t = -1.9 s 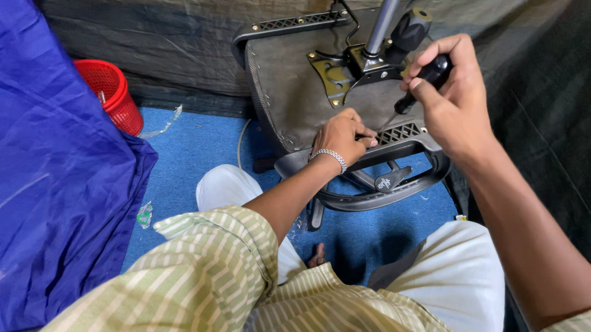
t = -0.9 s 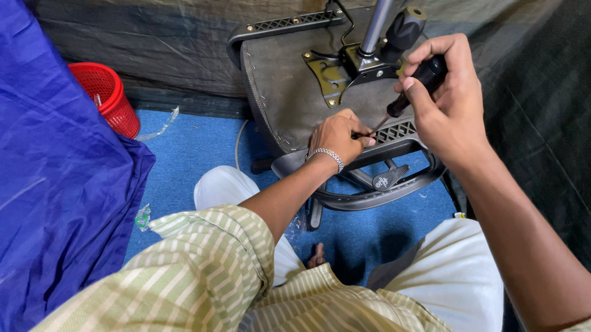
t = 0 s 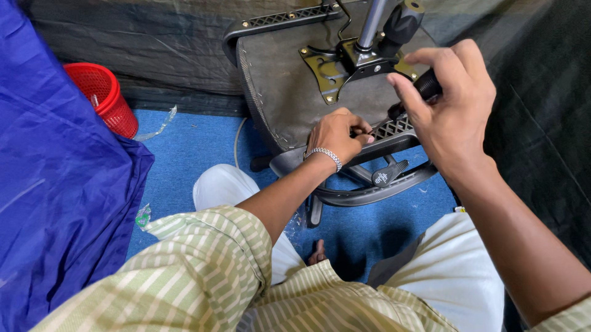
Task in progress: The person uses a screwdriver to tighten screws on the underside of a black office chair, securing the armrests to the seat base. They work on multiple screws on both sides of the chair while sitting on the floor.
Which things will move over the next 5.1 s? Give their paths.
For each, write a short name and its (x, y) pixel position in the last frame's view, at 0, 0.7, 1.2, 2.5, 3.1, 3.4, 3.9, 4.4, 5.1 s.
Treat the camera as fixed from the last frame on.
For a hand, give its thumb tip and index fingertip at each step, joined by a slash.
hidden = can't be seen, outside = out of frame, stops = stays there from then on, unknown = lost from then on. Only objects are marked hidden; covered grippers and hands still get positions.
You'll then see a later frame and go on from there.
black-handled screwdriver: (409, 100) (406, 92) (411, 96) (414, 87) (404, 88) (414, 95) (411, 96) (400, 95) (410, 93)
left hand: (372, 141)/(368, 133) (373, 141)/(368, 133) (370, 139)/(369, 131) (364, 135)/(367, 130) (356, 139)/(365, 125) (369, 159)/(364, 127) stops
right hand: (390, 79)/(413, 54) (403, 80)/(420, 41) (400, 75)/(429, 65) (424, 79)/(423, 45) (407, 85)/(408, 28) (402, 69)/(427, 57) (392, 71)/(419, 66) (386, 89)/(416, 65) (401, 66)/(424, 59)

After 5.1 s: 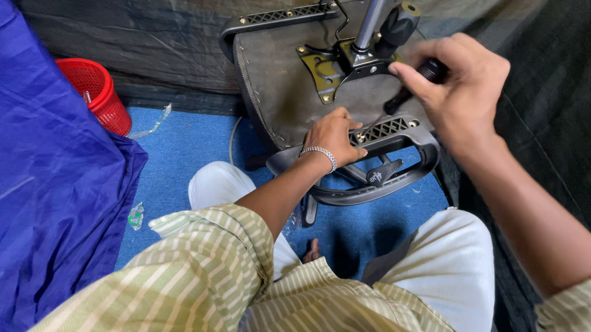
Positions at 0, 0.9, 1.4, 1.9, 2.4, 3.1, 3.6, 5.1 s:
right hand: (398, 66)/(421, 59) (407, 89)/(438, 76) (406, 71)/(427, 55) (398, 60)/(429, 59) (395, 77)/(410, 52) (396, 69)/(417, 24) (394, 76)/(423, 39) (423, 62)/(428, 30)

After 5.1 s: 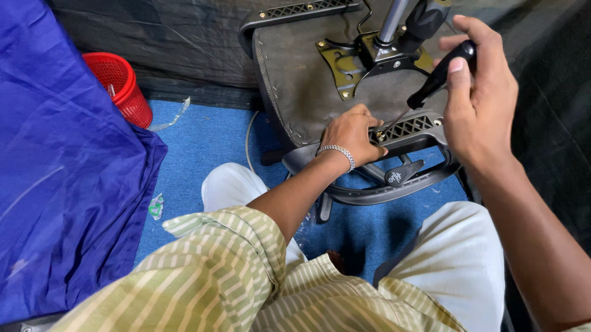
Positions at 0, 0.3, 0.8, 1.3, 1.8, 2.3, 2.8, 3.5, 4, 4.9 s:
right hand: (454, 58)/(463, 23) (430, 59)/(445, 39) (432, 66)/(457, 64) (435, 66)/(453, 56) (421, 80)/(441, 46) (433, 80)/(451, 36) (446, 77)/(460, 35) (447, 70)/(465, 35) (442, 78)/(452, 30) (423, 65)/(452, 48)

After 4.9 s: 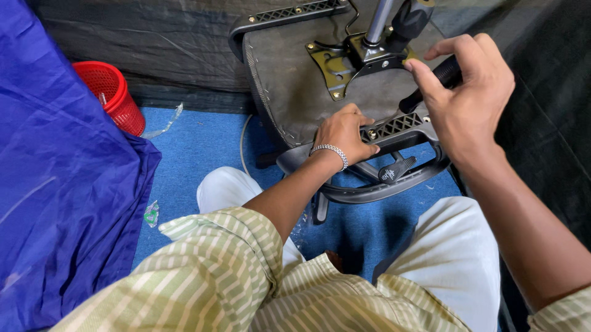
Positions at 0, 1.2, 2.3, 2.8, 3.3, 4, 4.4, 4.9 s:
black-handled screwdriver: (422, 92) (420, 94) (419, 95) (413, 91) (412, 88) (408, 91) (418, 91) (416, 95)
right hand: (408, 65)/(435, 48) (413, 67)/(438, 52) (413, 60)/(440, 62) (410, 72)/(430, 51) (416, 80)/(431, 40) (399, 80)/(415, 56) (417, 71)/(445, 58) (405, 64)/(436, 58)

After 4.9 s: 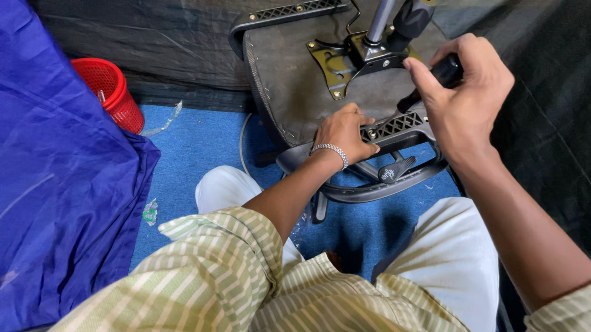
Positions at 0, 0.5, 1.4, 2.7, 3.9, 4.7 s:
black-handled screwdriver: (418, 93) (412, 90) (422, 93) (404, 89) (424, 95) (420, 100)
right hand: (408, 62)/(439, 56) (414, 77)/(424, 43) (424, 96)/(417, 94) (451, 40)/(416, 100) (480, 53)/(443, 66) (487, 47)/(441, 73)

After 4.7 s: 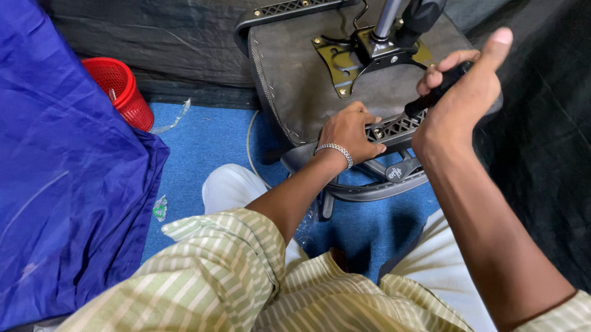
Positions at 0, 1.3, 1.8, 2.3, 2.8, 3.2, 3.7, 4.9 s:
black-handled screwdriver: (430, 97) (425, 85) (422, 81) (434, 84) (432, 83) (432, 83) (429, 86) (432, 90)
left hand: (383, 151)/(379, 122) (383, 133)/(382, 124) (384, 130)/(379, 127) (385, 131)/(384, 125) (383, 130)/(382, 126) (386, 132)/(383, 127) stops
right hand: (503, 42)/(453, 69) (423, 78)/(446, 39) (409, 78)/(432, 64) (428, 62)/(464, 46) (443, 70)/(456, 19) (440, 72)/(456, 19) (418, 66)/(465, 68) (421, 69)/(472, 74)

